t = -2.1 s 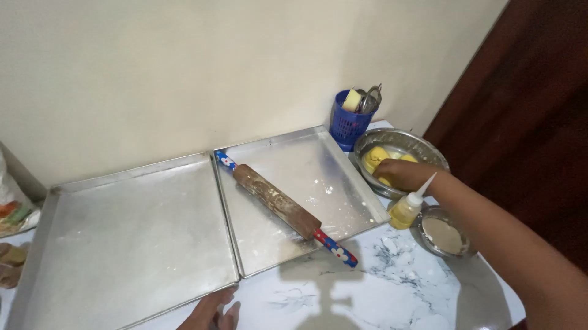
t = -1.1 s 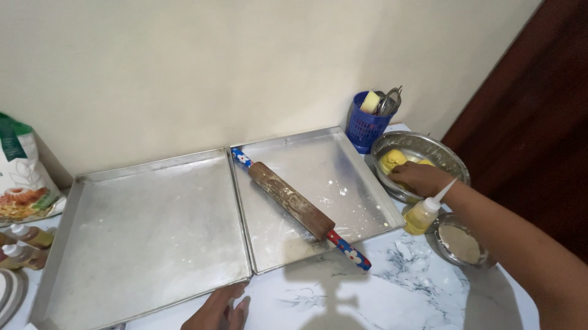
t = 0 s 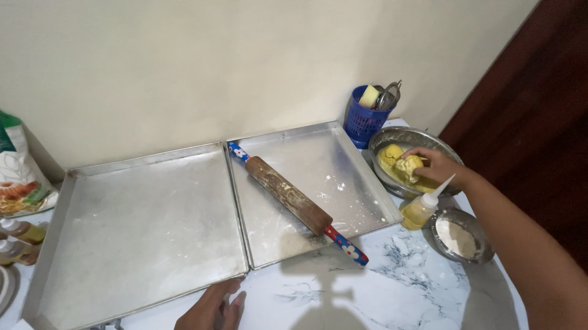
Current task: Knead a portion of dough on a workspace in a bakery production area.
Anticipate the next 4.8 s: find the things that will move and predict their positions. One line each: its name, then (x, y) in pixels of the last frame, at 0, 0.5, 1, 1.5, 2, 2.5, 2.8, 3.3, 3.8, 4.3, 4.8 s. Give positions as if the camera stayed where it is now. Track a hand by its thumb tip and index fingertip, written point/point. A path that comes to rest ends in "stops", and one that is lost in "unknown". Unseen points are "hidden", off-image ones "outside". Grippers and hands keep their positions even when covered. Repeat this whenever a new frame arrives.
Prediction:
large lump of yellow dough: (409, 167) (398, 166) (399, 175) (399, 174) (398, 172) (396, 172) (395, 174) (395, 172) (404, 156) (423, 138) (417, 152)
right hand: (412, 171)/(402, 158) (404, 171)/(394, 155) (408, 195)/(386, 165) (398, 181)/(384, 172) (398, 187)/(385, 162) (402, 184)/(392, 163) (399, 186)/(390, 167) (397, 184)/(395, 167) (405, 163)/(412, 152) (422, 145)/(426, 139) (418, 159)/(423, 150)

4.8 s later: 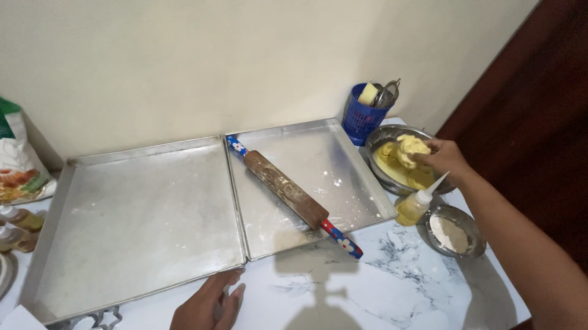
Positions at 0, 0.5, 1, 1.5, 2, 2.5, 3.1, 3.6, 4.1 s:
large lump of yellow dough: (413, 150) (412, 150) (419, 145) (411, 138) (361, 189) (262, 275) (260, 272) (255, 284) (254, 286)
left hand: (240, 291)/(237, 269) (242, 289)/(239, 269) (241, 290)/(240, 270) (239, 292)/(238, 274) (206, 281)/(198, 264) (199, 265)/(194, 248) (199, 278)/(195, 259) stops
right hand: (413, 157)/(418, 149) (414, 157)/(422, 147) (421, 151)/(426, 143) (415, 144)/(421, 132) (367, 205)/(363, 177) (260, 304)/(246, 287) (263, 296)/(247, 274) (256, 306)/(247, 292) (254, 296)/(249, 296)

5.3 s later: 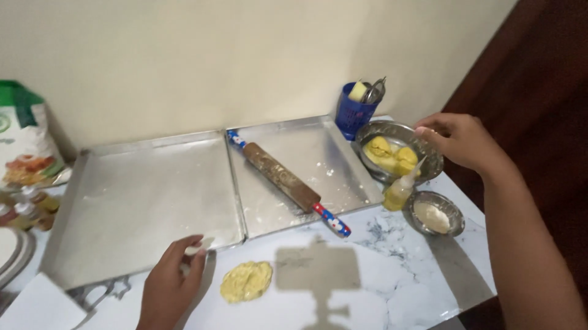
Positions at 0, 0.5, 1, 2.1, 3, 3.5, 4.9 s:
right hand: (422, 132)/(421, 125) (387, 164)/(378, 161) (385, 167)/(380, 164) (387, 168)/(383, 168) (385, 174)/(378, 172) (386, 174)/(378, 172) (386, 171)/(383, 171)

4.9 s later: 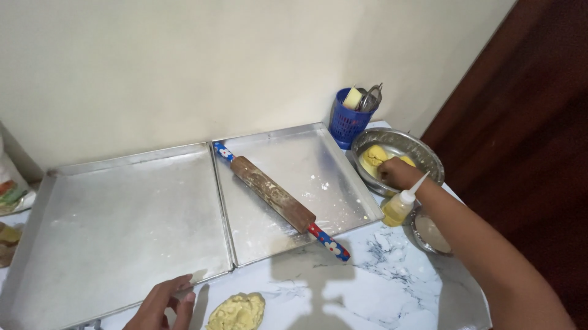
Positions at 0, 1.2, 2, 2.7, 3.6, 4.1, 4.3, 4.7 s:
small piece of yellow dough: hidden (277, 251) (235, 301) hidden hidden hidden hidden hidden
right hand: (384, 181)/(381, 180) (286, 251)/(267, 242) (249, 296)/(254, 301) (262, 292)/(247, 297) (441, 229)/(433, 221) (434, 234)/(426, 229) (435, 223)/(429, 220) (434, 224)/(428, 217)

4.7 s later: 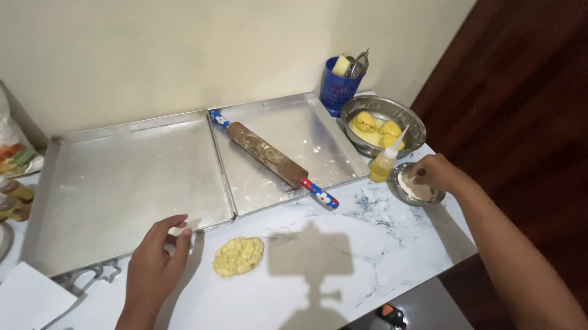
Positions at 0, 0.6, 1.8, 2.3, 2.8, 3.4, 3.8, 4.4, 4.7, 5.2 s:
large lump of yellow dough: (238, 257) (238, 257) (238, 257) (238, 257) (238, 257) (238, 257) (238, 257) (230, 266) (229, 267) (253, 244)
left hand: (188, 232)/(183, 219) (183, 228)/(178, 215) (179, 228)/(175, 214) stops
right hand: (416, 182)/(410, 176) (318, 210)/(317, 204) (238, 231)/(233, 229) (261, 220)/(251, 212) (252, 231)/(247, 232) (264, 237)/(253, 232) (264, 243)/(254, 238) (243, 270)/(217, 260) (244, 270)/(226, 262) (262, 252)/(251, 228)

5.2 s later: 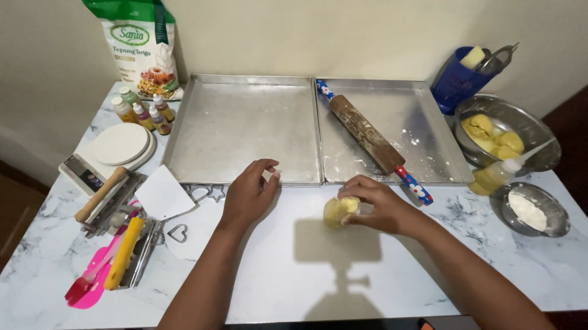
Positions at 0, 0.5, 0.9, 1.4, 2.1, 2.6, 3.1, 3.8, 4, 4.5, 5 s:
large lump of yellow dough: (340, 212) (352, 222) (340, 222) (334, 223) (334, 222) (334, 219) (325, 221) (320, 225) (319, 225) (333, 221) (333, 225)
right hand: (344, 223)/(338, 197) (373, 232)/(349, 215) (355, 232)/(329, 210) (348, 230)/(332, 211) (343, 226)/(337, 215) (341, 217)/(333, 211) (330, 246)/(314, 209) (321, 233)/(314, 217) (322, 226)/(314, 217) (346, 228)/(313, 201) (345, 225)/(339, 211)

